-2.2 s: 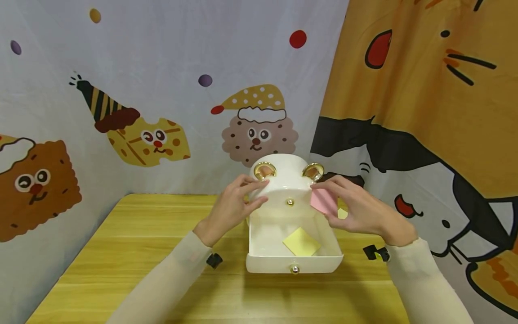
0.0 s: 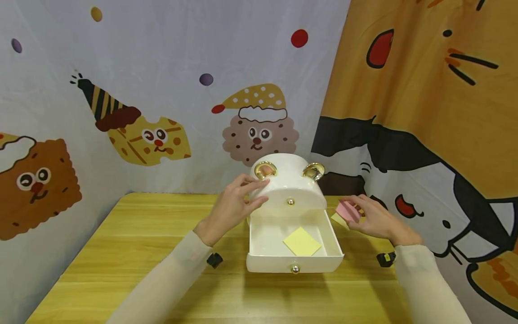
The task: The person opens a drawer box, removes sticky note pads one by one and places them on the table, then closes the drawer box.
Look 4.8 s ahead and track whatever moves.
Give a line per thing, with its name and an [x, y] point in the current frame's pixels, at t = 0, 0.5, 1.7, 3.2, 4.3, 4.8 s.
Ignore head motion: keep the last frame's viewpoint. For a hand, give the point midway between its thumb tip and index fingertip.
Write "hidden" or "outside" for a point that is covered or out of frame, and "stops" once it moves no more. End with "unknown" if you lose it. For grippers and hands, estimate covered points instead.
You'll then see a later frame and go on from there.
pink sticky note pad: [348, 212] [355, 217] [363, 231] [363, 230] [365, 235] [365, 235]
right hand: [345, 213] [351, 218] [365, 233] [363, 226] [352, 209] [343, 203]

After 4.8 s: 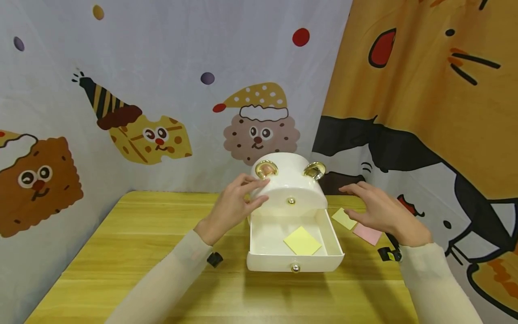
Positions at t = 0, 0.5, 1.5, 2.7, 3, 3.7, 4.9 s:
right hand: [344, 203] [336, 205] [303, 223] [294, 240] [295, 244] stops

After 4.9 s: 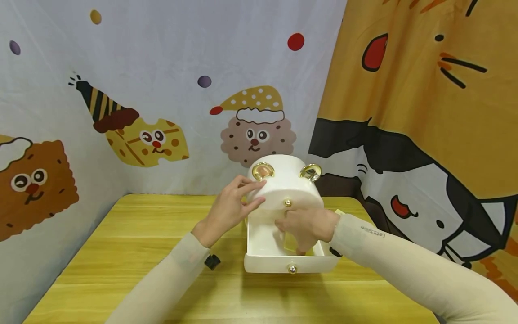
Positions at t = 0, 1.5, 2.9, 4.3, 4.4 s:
yellow sticky note pad: [295, 242] [290, 235] [295, 229] [321, 221] [323, 220]
right hand: [293, 247] [291, 242] [293, 235] [316, 225] [318, 223]

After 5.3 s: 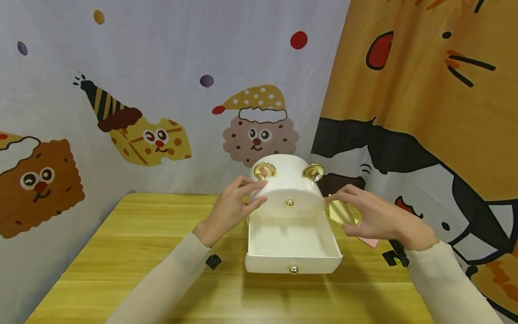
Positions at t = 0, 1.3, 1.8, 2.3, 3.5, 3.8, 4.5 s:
yellow sticky note pad: [342, 212] [349, 213] [347, 217] [347, 221] [347, 237] [347, 241] [347, 243]
right hand: [338, 216] [344, 217] [342, 219] [342, 222] [344, 237] [345, 241] [346, 245]

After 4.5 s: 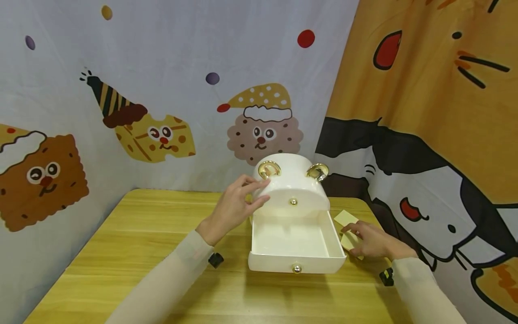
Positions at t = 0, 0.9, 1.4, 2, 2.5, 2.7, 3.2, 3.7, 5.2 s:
right hand: [349, 245] [348, 248] [348, 248] [345, 239] [344, 227] [344, 224] [344, 220] [331, 224] [298, 266]

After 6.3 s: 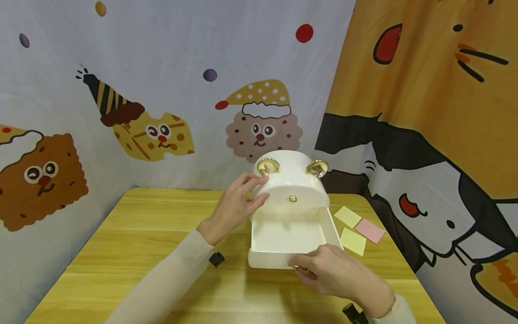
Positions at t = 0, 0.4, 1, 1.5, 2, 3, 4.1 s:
white drawer with gold knob: [295, 243] [295, 243] [294, 239] [294, 233] [292, 226] [290, 217] [289, 217]
right hand: [295, 273] [296, 272] [295, 263] [296, 252] [294, 242] [289, 222] [287, 229]

